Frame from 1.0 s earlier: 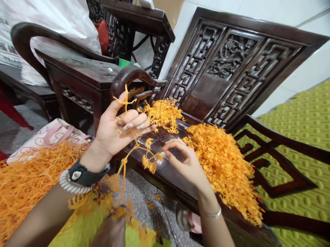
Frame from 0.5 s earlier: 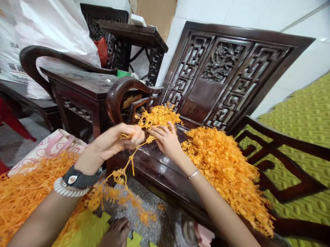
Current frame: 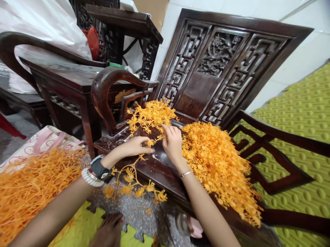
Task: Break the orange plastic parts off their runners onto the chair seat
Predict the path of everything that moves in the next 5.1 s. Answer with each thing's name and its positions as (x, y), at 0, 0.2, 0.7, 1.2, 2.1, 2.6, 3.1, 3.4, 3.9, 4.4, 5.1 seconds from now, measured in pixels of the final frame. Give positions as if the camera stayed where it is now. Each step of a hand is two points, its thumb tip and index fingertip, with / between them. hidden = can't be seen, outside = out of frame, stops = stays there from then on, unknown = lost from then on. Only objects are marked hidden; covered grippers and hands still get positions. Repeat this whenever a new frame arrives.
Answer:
orange plastic runner with flower-shaped parts: (135, 166) (142, 168) (142, 168) (142, 168) (140, 169) (143, 169) (146, 167) (147, 165) (148, 164) (147, 162) (145, 167)
left hand: (153, 150)/(152, 146) (157, 144)/(155, 152) (152, 138)/(147, 149) (149, 137)/(152, 142) (147, 143)/(147, 150) (148, 142)/(148, 149) stops
right hand: (167, 134)/(161, 124) (166, 134)/(162, 126) (154, 137)/(155, 136) (158, 132)/(165, 126) (151, 138)/(146, 135) (155, 137)/(152, 137) (156, 134)/(153, 134) (156, 133)/(154, 132) (158, 133)/(156, 136) (159, 133)/(156, 134) (176, 133)/(177, 136)

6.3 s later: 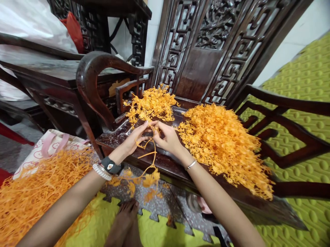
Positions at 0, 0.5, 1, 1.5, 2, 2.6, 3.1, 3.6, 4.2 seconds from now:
orange plastic runner with flower-shaped parts: (154, 156) (153, 156) (148, 157) (146, 160) (144, 158) (145, 156) (146, 157) (117, 164) (126, 160)
left hand: (148, 123)/(156, 123) (143, 120)/(149, 122) (141, 120)/(140, 129) (145, 123)/(141, 137) (152, 129)/(153, 140) (156, 131)/(145, 141) (157, 130)/(147, 141) (123, 131)/(124, 156) (136, 136)/(139, 133)
right hand: (155, 132)/(154, 134) (153, 133)/(156, 136) (178, 113)/(180, 119) (181, 123)/(180, 124) (152, 125)/(153, 130) (165, 112)/(169, 127) (165, 113)/(168, 127) (220, 84)/(214, 97) (201, 121)/(203, 125)

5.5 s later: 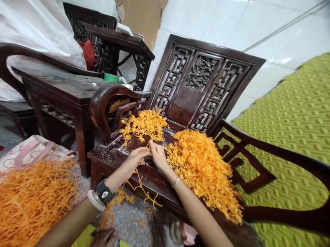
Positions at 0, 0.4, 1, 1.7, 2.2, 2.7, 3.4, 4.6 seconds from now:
orange plastic runner with flower-shaped parts: (138, 174) (132, 180) (135, 182) (133, 187) (134, 185) (135, 184) (135, 170) (142, 161)
left hand: (151, 152)/(150, 151) (150, 149)/(146, 155) (140, 144)/(135, 153) (154, 155)/(150, 161) (153, 150)/(148, 158) (147, 149)/(145, 160) (149, 147)/(157, 146) (142, 177)/(140, 184)
right hand: (149, 141)/(152, 152) (149, 142)/(149, 158) (157, 138)/(156, 154) (166, 141)/(167, 143) (149, 143)/(148, 152) (169, 144)/(167, 144) (148, 164)/(152, 147) (153, 149)/(153, 147)

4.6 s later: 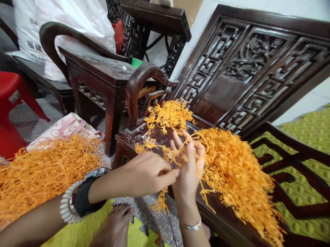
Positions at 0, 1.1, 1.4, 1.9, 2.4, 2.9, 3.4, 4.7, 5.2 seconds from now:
orange plastic runner with flower-shaped parts: (178, 156) (169, 161) (164, 160) (159, 158) (164, 161) (170, 164) (168, 163) (155, 162) (152, 161)
left hand: (179, 173)/(176, 180) (169, 134)/(171, 136) (161, 134)/(167, 135) (152, 133)/(160, 130) (160, 130)/(169, 130) (165, 135)/(171, 133) (166, 136)/(171, 131) (157, 138)/(158, 138) (157, 137)/(157, 138)
right hand: (191, 145)/(191, 143) (165, 138)/(168, 144) (171, 139)/(168, 145) (184, 134)/(177, 143) (161, 147)/(165, 145) (160, 148)/(163, 145) (164, 144)/(161, 153) (164, 146)/(160, 148) (166, 145)/(164, 147)

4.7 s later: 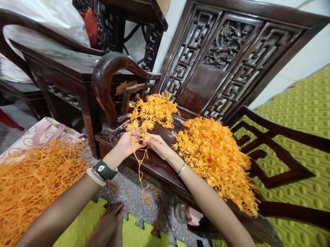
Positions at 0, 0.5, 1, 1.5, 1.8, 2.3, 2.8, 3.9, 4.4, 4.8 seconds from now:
orange plastic runner with flower-shaped parts: (138, 156) (136, 156) (131, 154) (136, 153) (136, 154) (139, 151) (143, 154) (149, 149) (148, 153) (141, 151)
left hand: (140, 132)/(140, 132) (141, 132)/(140, 132) (138, 132)/(138, 129) (140, 129)/(143, 131) (143, 135)/(148, 131) (147, 138)/(148, 138) (157, 146)/(154, 146) (154, 137)/(154, 145) (153, 138)/(154, 144) (147, 135)/(145, 143)
right hand: (145, 139)/(142, 142) (149, 138)/(146, 141) (157, 132)/(160, 139) (180, 132)/(177, 131) (177, 134)/(173, 136) (157, 127)/(153, 124) (154, 129)/(152, 133) (174, 118)/(172, 133) (170, 119)/(172, 134) (205, 122)/(196, 132)

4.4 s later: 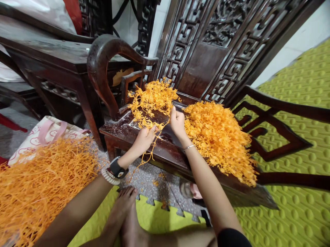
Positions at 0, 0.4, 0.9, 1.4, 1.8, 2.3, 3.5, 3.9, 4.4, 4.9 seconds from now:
orange plastic runner with flower-shaped parts: (153, 141) (147, 139) (147, 138) (140, 137) (139, 137) (147, 138) (131, 140) (131, 141) (142, 137) (141, 137)
left hand: (156, 126)/(158, 132) (151, 123)/(150, 131) (151, 124)/(148, 130) (142, 121)/(136, 126) (143, 122)/(139, 128) (156, 126)/(153, 134) (138, 129)/(146, 133) (139, 128)/(147, 132) (157, 120)/(159, 127) (155, 117)/(156, 126)
right hand: (172, 105)/(175, 120) (208, 105)/(198, 116) (179, 118)/(179, 116) (156, 128)/(150, 121) (160, 121)/(155, 122) (161, 116)/(156, 118) (165, 140)/(158, 134) (161, 138)/(158, 138) (161, 130)/(161, 133) (162, 125)/(159, 125)

